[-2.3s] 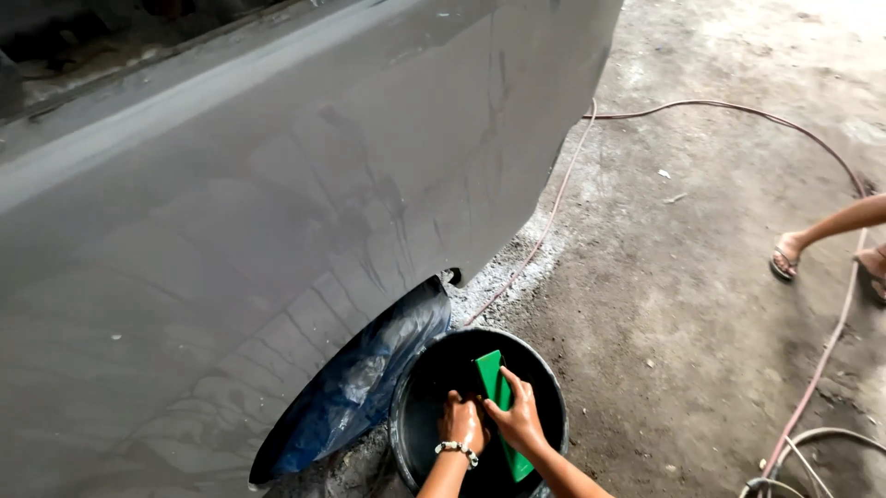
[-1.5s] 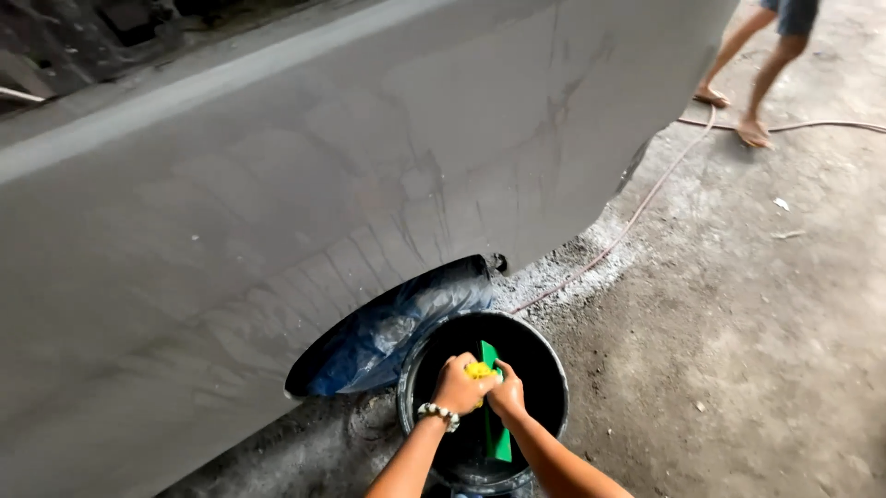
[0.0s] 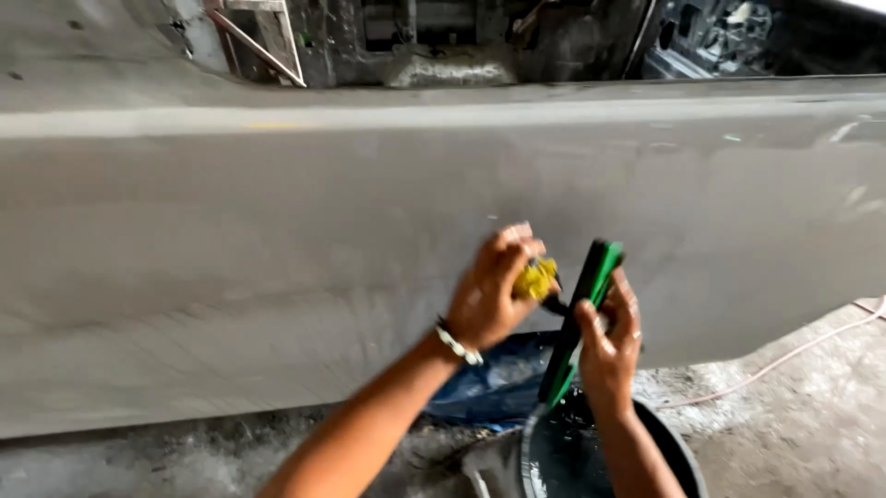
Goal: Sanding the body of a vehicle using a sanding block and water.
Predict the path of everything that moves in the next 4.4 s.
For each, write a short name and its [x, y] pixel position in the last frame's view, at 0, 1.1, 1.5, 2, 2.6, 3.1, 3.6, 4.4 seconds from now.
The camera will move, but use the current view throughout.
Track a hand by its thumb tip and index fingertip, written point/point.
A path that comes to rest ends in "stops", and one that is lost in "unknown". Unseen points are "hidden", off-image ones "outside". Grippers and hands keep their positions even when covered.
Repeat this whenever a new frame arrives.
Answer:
green sanding block: [580, 321] [534, 161] [609, 163] [709, 152] [639, 150] [723, 164] [695, 164] [798, 157]
yellow sponge cloth: [534, 278] [471, 170] [551, 172] [561, 178] [574, 168] [630, 185] [660, 178] [669, 198]
left hand: [547, 287]/[536, 245] [465, 154]/[483, 123] [549, 156]/[575, 122] [560, 156]/[580, 126] [579, 144]/[598, 105] [630, 161]/[652, 121] [661, 155]/[679, 126] [671, 174]/[687, 145]
right hand: [582, 304]/[612, 271] [542, 175]/[568, 149] [609, 177]/[642, 146] [686, 142]/[740, 119] [635, 147]/[673, 126] [698, 174]/[738, 157] [686, 172]/[730, 148] [774, 154]/[825, 140]

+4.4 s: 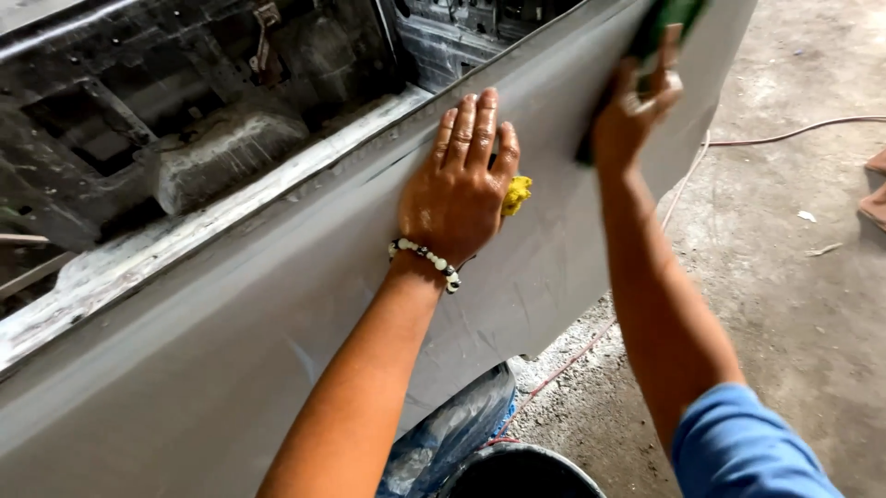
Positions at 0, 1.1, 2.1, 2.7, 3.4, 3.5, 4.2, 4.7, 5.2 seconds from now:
green sanding block: [640, 66] [570, 180] [502, 279] [366, 373] [232, 430] [342, 373] [164, 467] [304, 379] [238, 415]
yellow sponge cloth: [515, 195] [489, 241] [246, 337] [139, 421] outside outside [44, 428] [56, 411] [100, 384]
left hand: [503, 166]/[505, 122] [491, 231]/[488, 195] [263, 342]/[261, 332] [352, 298]/[351, 277] [31, 488]/outside [13, 495]/outside [43, 427]/[27, 397] [63, 403]/[21, 377] [104, 371]/[65, 345]
right hand: [613, 73]/[658, 37] [543, 190]/[584, 161] [468, 287]/[520, 259] [338, 382]/[371, 344] [276, 420]/[270, 403] [315, 390]/[328, 367] [203, 460]/[177, 442] [275, 392]/[314, 360] [240, 415]/[240, 400]

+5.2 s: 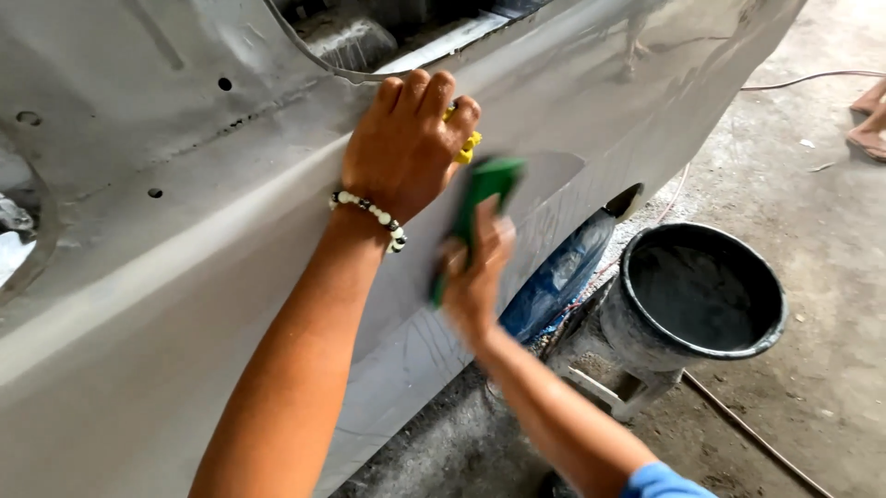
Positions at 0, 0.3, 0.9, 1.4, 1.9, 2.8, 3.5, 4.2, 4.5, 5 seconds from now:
green sanding block: [475, 228] [525, 215] [492, 244] [564, 168] [529, 161] [497, 229] [511, 198] [490, 221] [487, 193] [454, 274]
yellow sponge cloth: [467, 147] [463, 176] [465, 172] [458, 180] [463, 188] [547, 126] [466, 168] [410, 215] [414, 208] [448, 192]
left hand: [464, 140]/[461, 107] [458, 163]/[465, 136] [457, 153]/[464, 130] [449, 161]/[454, 142] [455, 160]/[461, 140] [544, 107]/[544, 85] [469, 144]/[475, 130] [405, 218]/[413, 167] [409, 207]/[417, 137] [432, 186]/[446, 137]
right hand: [460, 238]/[495, 204] [505, 214]/[544, 189] [480, 244]/[519, 211] [540, 173]/[586, 139] [517, 169]/[563, 127] [478, 243]/[520, 199] [500, 199]/[544, 166] [472, 225]/[519, 190] [464, 208]/[506, 164] [447, 269]/[492, 234]

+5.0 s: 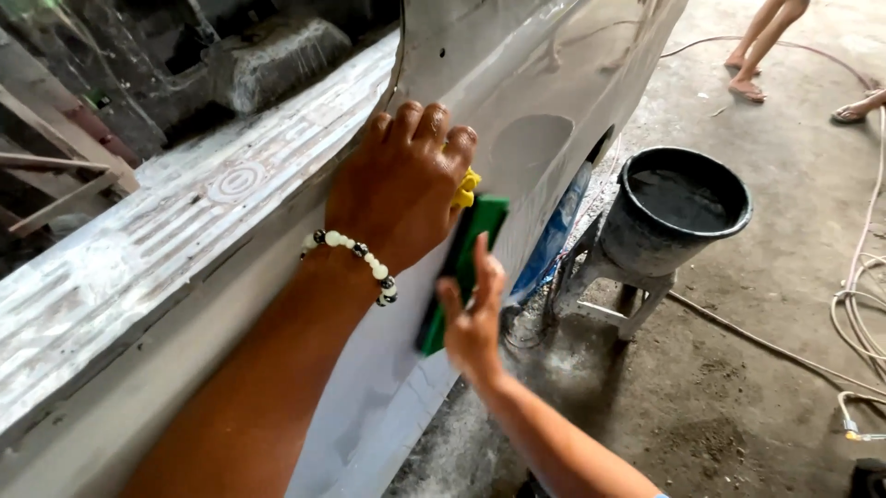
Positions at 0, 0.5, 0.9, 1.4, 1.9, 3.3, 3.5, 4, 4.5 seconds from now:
green sanding block: [462, 274] [491, 260] [520, 239] [526, 238] [476, 263] [463, 270] [448, 266] [396, 288] [407, 325]
yellow sponge cloth: [465, 188] [487, 189] [500, 185] [497, 180] [501, 174] [345, 177] [363, 276] [184, 429] [355, 254]
left hand: [448, 185]/[457, 134] [475, 181]/[485, 135] [487, 182]/[499, 132] [482, 180]/[493, 137] [489, 159]/[497, 126] [428, 193]/[423, 167] [352, 256]/[341, 233] [181, 410]/[150, 374] [344, 241]/[330, 227]
right hand: [454, 270]/[494, 229] [479, 264]/[513, 227] [509, 237]/[542, 209] [520, 230]/[542, 214] [461, 268]/[501, 217] [444, 276]/[488, 232] [431, 268]/[473, 224] [374, 300]/[414, 243] [387, 337]/[422, 278]

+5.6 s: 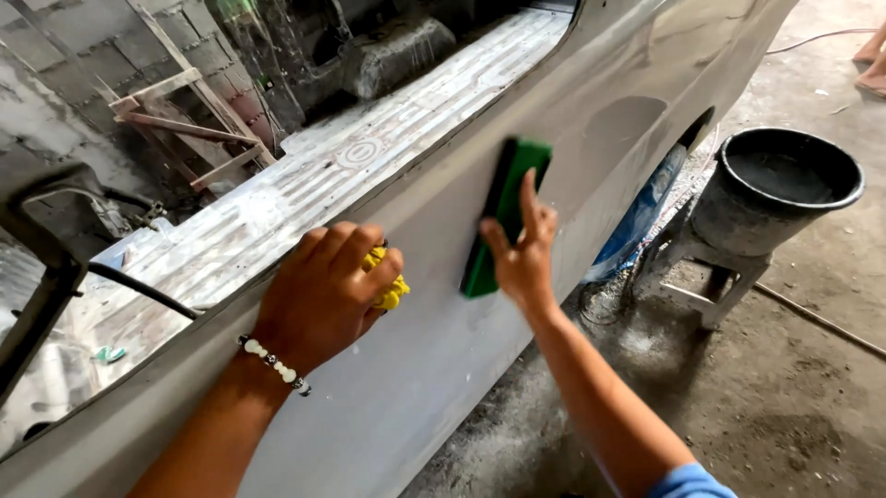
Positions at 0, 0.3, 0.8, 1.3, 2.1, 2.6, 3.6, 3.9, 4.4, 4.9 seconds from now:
green sanding block: [505, 216] [469, 229] [505, 246] [440, 314] [446, 323] [497, 291] [442, 319] [448, 295] [448, 262] [404, 306]
yellow sponge cloth: [386, 281] [403, 278] [419, 280] [368, 275] [382, 264] [398, 265] [340, 278] [337, 335] [428, 232] [309, 369]
left hand: [386, 284]/[395, 256] [401, 288]/[399, 235] [408, 266]/[412, 232] [423, 290]/[422, 267] [434, 293]/[435, 278] [443, 297]/[442, 282] [397, 303]/[400, 273] [332, 310]/[325, 295] [421, 208]/[416, 193] [296, 347]/[305, 327]
right hand: [471, 237]/[514, 182] [446, 248]/[477, 193] [489, 253]/[521, 215] [446, 307]/[479, 267] [447, 318]/[494, 273] [485, 291]/[524, 257] [435, 322]/[476, 275] [436, 303]/[477, 255] [434, 270]/[472, 226] [388, 312]/[427, 257]

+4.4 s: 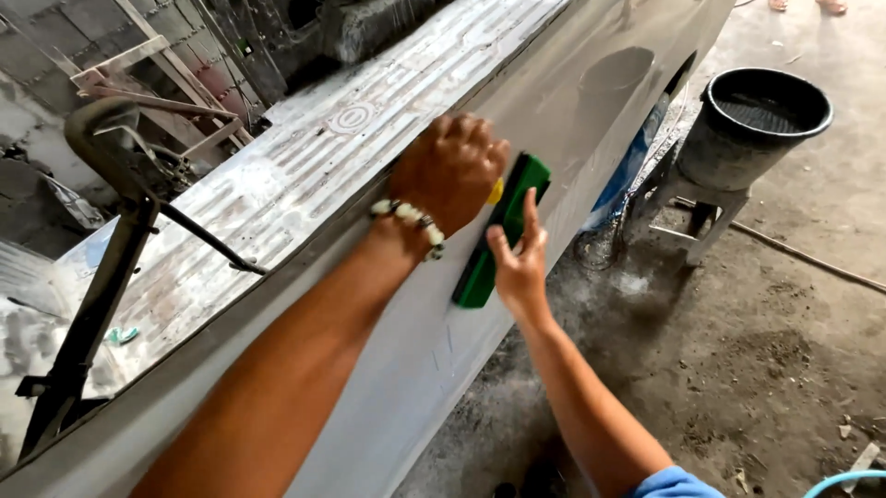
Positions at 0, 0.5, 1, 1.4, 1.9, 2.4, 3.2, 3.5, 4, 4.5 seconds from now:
green sanding block: [501, 230] [461, 263] [446, 281] [467, 280] [508, 285] [466, 324] [502, 309] [481, 328] [513, 285] [452, 336]
yellow sponge cloth: [494, 191] [378, 303] [397, 290] [413, 284] [456, 287] [450, 311] [465, 319] [488, 305] [504, 289] [404, 304]
left hand: [490, 166]/[487, 151] [368, 281]/[379, 263] [384, 265]/[390, 245] [404, 255]/[413, 236] [453, 250]/[448, 235] [455, 287]/[455, 272] [469, 291]/[468, 280] [494, 285]/[497, 270] [503, 264]/[503, 246] [383, 281]/[376, 259]
right hand: [486, 236]/[529, 196] [444, 267]/[490, 216] [425, 302]/[459, 247] [446, 293]/[494, 240] [483, 292]/[528, 251] [472, 319]/[517, 277] [499, 301]/[541, 264] [485, 319]/[533, 287] [499, 287]/[549, 244] [440, 343]/[488, 296]

